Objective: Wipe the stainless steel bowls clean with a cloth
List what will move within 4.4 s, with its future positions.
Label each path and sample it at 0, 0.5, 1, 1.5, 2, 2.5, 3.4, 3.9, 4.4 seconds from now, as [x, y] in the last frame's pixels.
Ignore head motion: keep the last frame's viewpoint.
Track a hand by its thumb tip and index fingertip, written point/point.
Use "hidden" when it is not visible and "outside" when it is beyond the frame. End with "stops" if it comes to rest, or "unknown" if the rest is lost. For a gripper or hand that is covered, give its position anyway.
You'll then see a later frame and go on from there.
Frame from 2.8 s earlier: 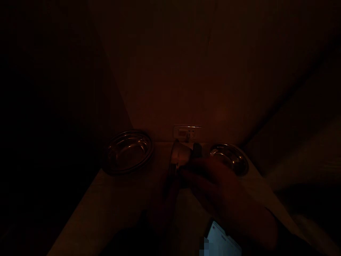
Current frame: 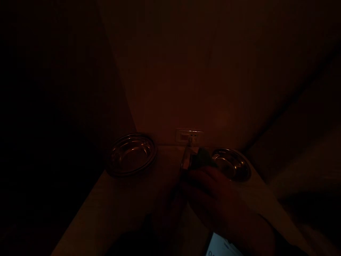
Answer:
right hand: [192, 192]/[179, 183] [191, 192]/[179, 184] [192, 186]/[183, 177] [193, 186]/[185, 175] [200, 171]/[194, 163] [193, 181]/[186, 171] [193, 183]/[185, 173] [195, 184]/[186, 175] [197, 185]/[188, 178]

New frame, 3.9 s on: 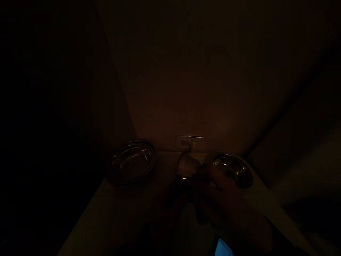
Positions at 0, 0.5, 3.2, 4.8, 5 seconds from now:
stainless steel bowl: [187, 171] [188, 171] hidden [180, 199] [179, 197]
dark green cloth: [201, 173] [203, 172] [214, 175] [195, 187] [193, 188]
right hand: [196, 192]/[187, 182] [198, 193]/[189, 185] [211, 162]/[207, 164] [199, 207]/[191, 190] [199, 214]/[188, 201]

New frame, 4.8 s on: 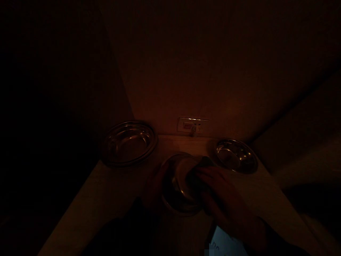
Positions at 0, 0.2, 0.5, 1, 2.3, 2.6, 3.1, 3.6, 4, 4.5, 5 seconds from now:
stainless steel bowl: [181, 183] [181, 181] [186, 180] [188, 178] [190, 178] [191, 178] [193, 179] [186, 179] [186, 182] [186, 175] [184, 178]
dark green cloth: [199, 171] [197, 173] [208, 182] [201, 177] [203, 178] [203, 178] [209, 180] [196, 178] [198, 175] [200, 179] [201, 180]
left hand: [169, 163]/[174, 160] [170, 166]/[171, 160] [171, 160]/[174, 162] [177, 162]/[180, 163] [180, 159]/[182, 159] [180, 160]/[182, 160] [182, 162]/[185, 163] [177, 164]/[181, 167] [177, 168]/[180, 170] [175, 168]/[178, 170] [174, 165]/[178, 168]
right hand: [203, 191]/[195, 174] [202, 198]/[192, 185] [200, 212]/[186, 199] [206, 196]/[194, 182] [208, 192]/[199, 181] [204, 195]/[196, 183] [203, 199]/[192, 190] [197, 195]/[188, 184] [199, 193]/[190, 179] [193, 206]/[181, 193] [192, 210]/[179, 201]

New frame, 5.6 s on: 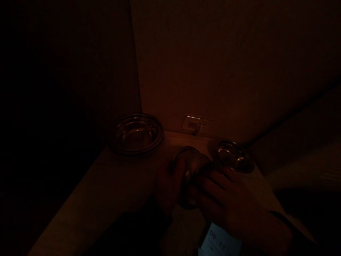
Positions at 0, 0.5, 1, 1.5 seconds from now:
stainless steel bowl: [189, 172] [191, 177] [192, 178] [192, 182]
dark green cloth: [206, 171] [208, 174] [210, 175] [211, 176]
right hand: [199, 193]/[188, 188] [204, 204]/[191, 200] [201, 203]/[192, 201] [212, 209]/[201, 206]

